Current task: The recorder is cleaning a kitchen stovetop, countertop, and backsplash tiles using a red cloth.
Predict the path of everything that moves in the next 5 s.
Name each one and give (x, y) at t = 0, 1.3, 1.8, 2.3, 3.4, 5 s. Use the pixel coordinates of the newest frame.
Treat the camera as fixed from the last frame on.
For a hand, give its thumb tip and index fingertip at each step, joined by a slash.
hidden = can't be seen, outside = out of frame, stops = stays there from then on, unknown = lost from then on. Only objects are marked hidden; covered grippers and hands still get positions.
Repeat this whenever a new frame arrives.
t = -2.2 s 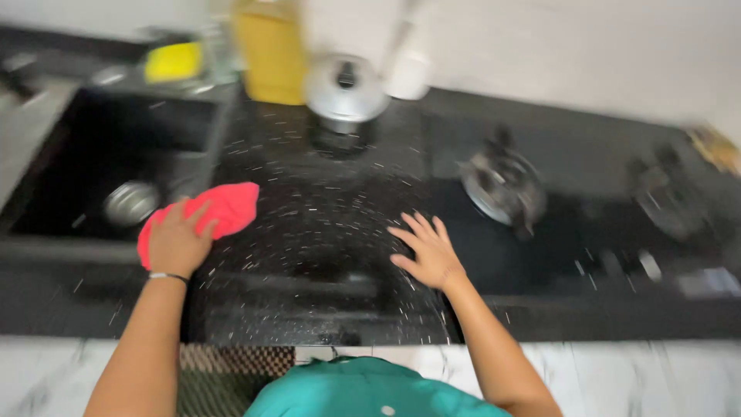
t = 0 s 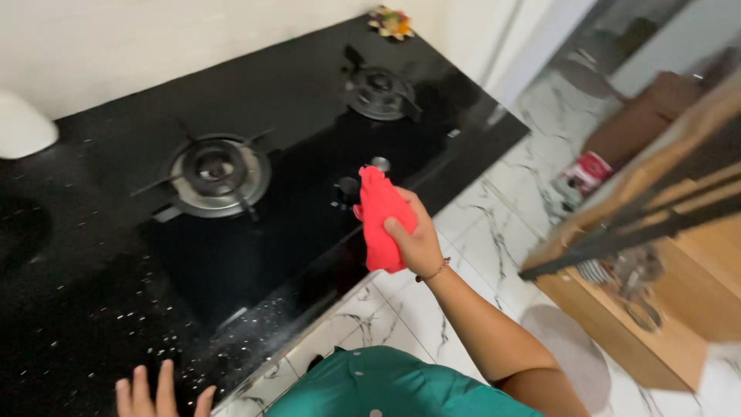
red cleaning cloth: (383, 220) (391, 137) (467, 108) (465, 120) (435, 185) (469, 115)
right hand: (386, 219)/(382, 194) (394, 151)/(374, 141) (464, 121)/(453, 103) (454, 141)/(447, 119) (416, 213)/(422, 185) (442, 129)/(438, 110)

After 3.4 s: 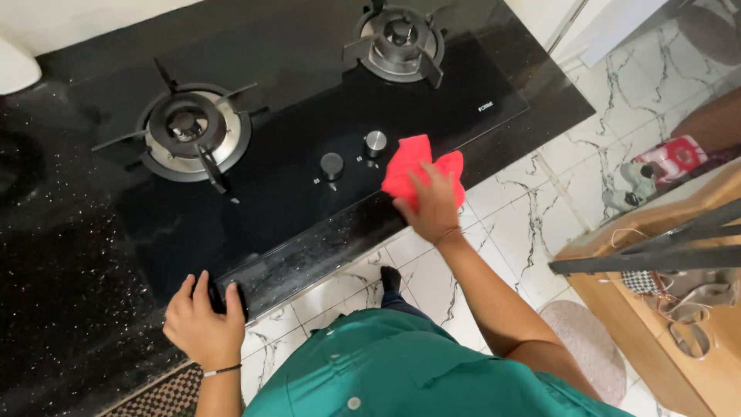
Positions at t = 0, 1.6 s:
red cleaning cloth: (423, 174) (488, 88)
left hand: (232, 286)/(203, 275) (218, 311)/(205, 303)
right hand: (395, 202)/(407, 172) (452, 102)/(451, 75)

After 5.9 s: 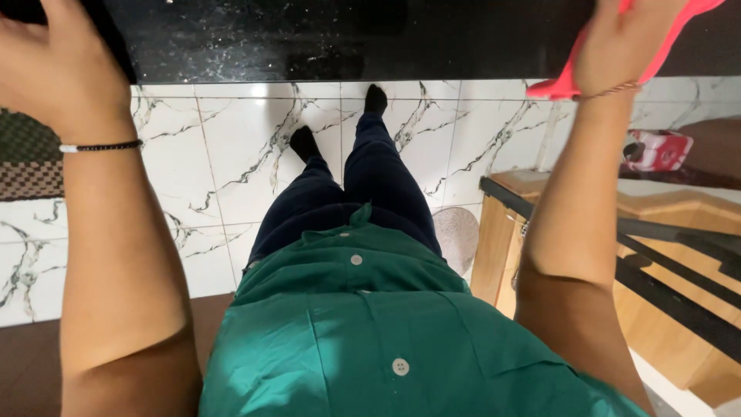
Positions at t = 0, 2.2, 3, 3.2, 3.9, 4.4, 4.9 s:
red cleaning cloth: hidden outside (435, 6) outside outside outside outside
left hand: outside/(37, 19) outside (288, 13)/outside (315, 31)/outside outside outside outside

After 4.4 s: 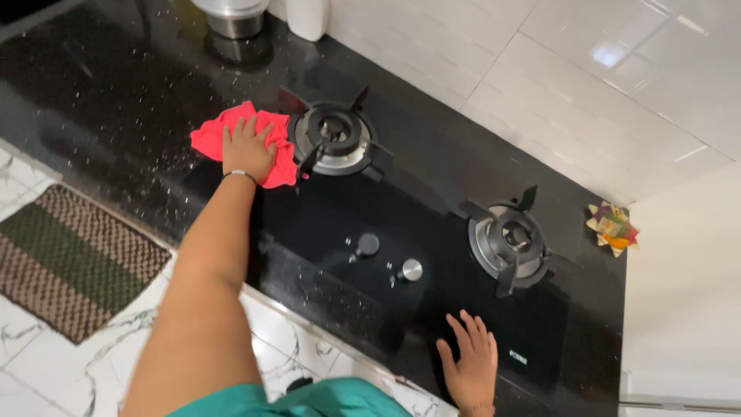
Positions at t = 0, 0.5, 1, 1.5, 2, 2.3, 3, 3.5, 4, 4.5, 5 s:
red cleaning cloth: (248, 144) (311, 265) (206, 216) (448, 375) (365, 348) (390, 370) (362, 343) (392, 356) (361, 344) (247, 279) (206, 218)
left hand: (275, 145)/(270, 123) (331, 273)/(336, 246) (230, 207)/(203, 185) (471, 411)/(478, 377) (386, 365)/(370, 347) (415, 383)/(410, 368) (375, 341)/(369, 327) (396, 357)/(396, 347) (360, 342)/(359, 335) (240, 263)/(250, 269) (234, 241)/(228, 221)
right hand: (441, 341)/(451, 318) (451, 348)/(460, 324) (455, 351)/(459, 327) outside/(544, 410) outside/(541, 411) outside/(544, 411) outside/(544, 410) outside/(545, 407) outside/(550, 406) outside/(542, 392) outside/(550, 397)

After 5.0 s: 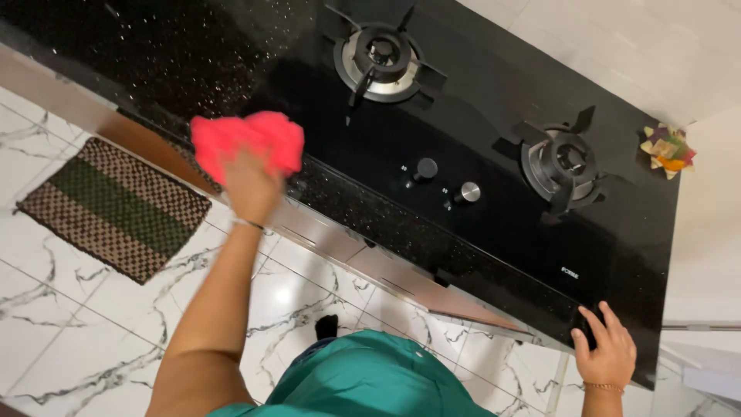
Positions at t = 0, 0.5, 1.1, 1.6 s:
red cleaning cloth: (248, 145) (445, 265) (579, 293) (589, 267)
left hand: (277, 168)/(269, 148) (440, 297)/(460, 271) (407, 231)/(407, 187) (425, 229)/(413, 185)
right hand: (572, 329)/(582, 310) (451, 312)/(480, 284) (577, 304)/(602, 288) (563, 260)/(575, 239)

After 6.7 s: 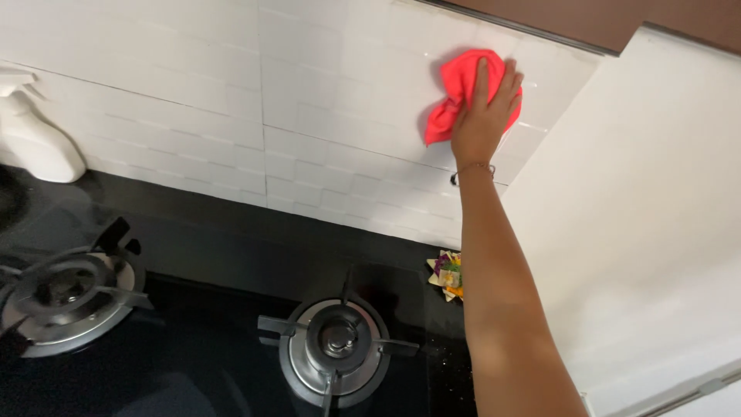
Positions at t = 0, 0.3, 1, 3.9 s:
red cleaning cloth: (474, 95) (418, 206) (278, 323) (326, 68)
right hand: (460, 105)/(470, 69) (413, 209)/(392, 193) outside/(335, 340) unknown

